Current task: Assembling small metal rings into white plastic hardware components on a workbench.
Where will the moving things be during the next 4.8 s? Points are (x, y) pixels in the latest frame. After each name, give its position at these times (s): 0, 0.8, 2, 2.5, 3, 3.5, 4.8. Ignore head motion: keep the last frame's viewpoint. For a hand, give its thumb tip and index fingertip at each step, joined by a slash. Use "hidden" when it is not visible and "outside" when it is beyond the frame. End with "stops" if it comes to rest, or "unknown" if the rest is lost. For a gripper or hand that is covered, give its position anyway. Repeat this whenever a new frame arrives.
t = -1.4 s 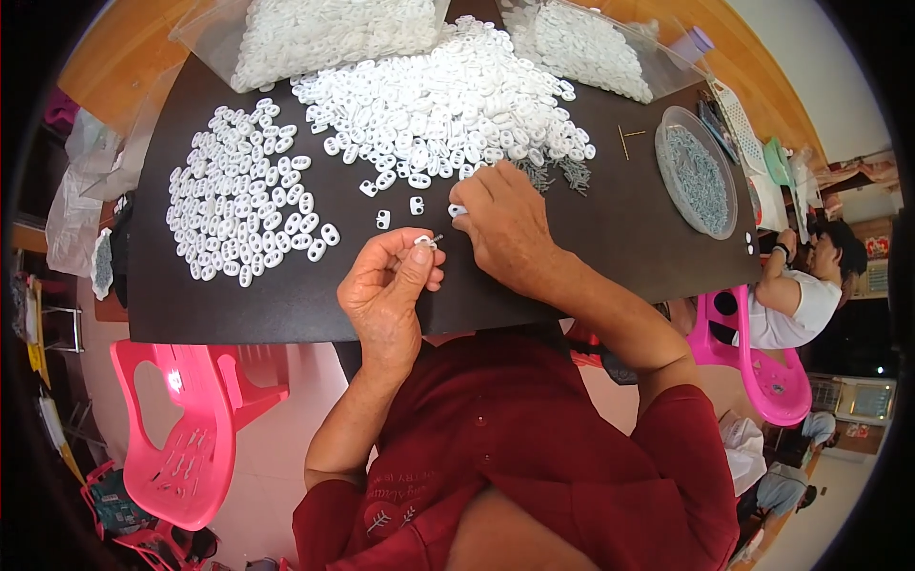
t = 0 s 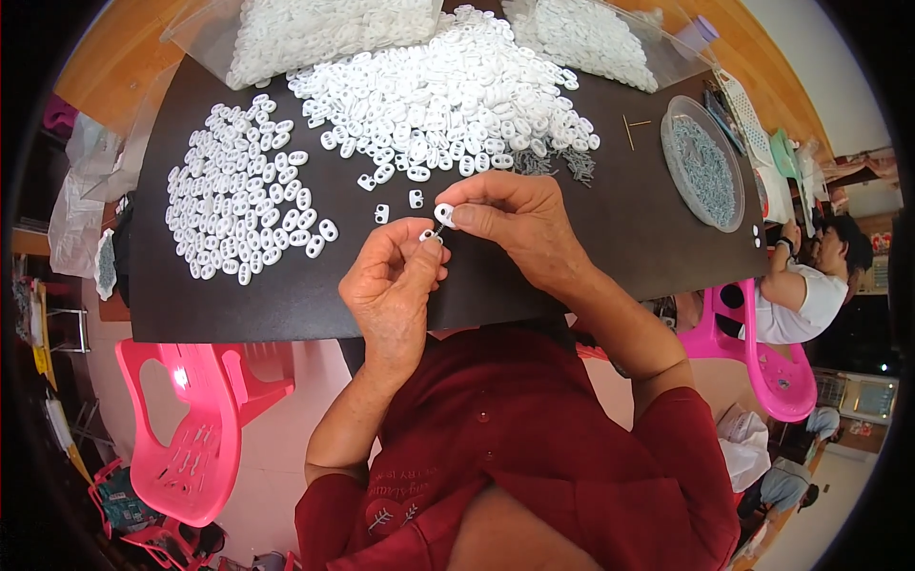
white oval plastic housing: (446, 216) (439, 222) (441, 224) (441, 223) (432, 226) (434, 234) (424, 249)
white plastic insert with metal spring: (430, 237) (429, 236) (444, 237) (444, 237) (436, 240) (437, 245) (428, 262)
left hand: (432, 238)/(430, 226) (434, 237)/(424, 211) (432, 233)/(430, 204) (430, 234)/(427, 208) (421, 240)/(416, 210) (423, 249)/(417, 220) (408, 258)/(411, 233)
right hand: (458, 216)/(444, 203) (454, 222)/(439, 211) (451, 246)/(443, 210) (450, 253)/(445, 214) (441, 253)/(435, 214) (439, 253)/(440, 214) (428, 265)/(432, 232)

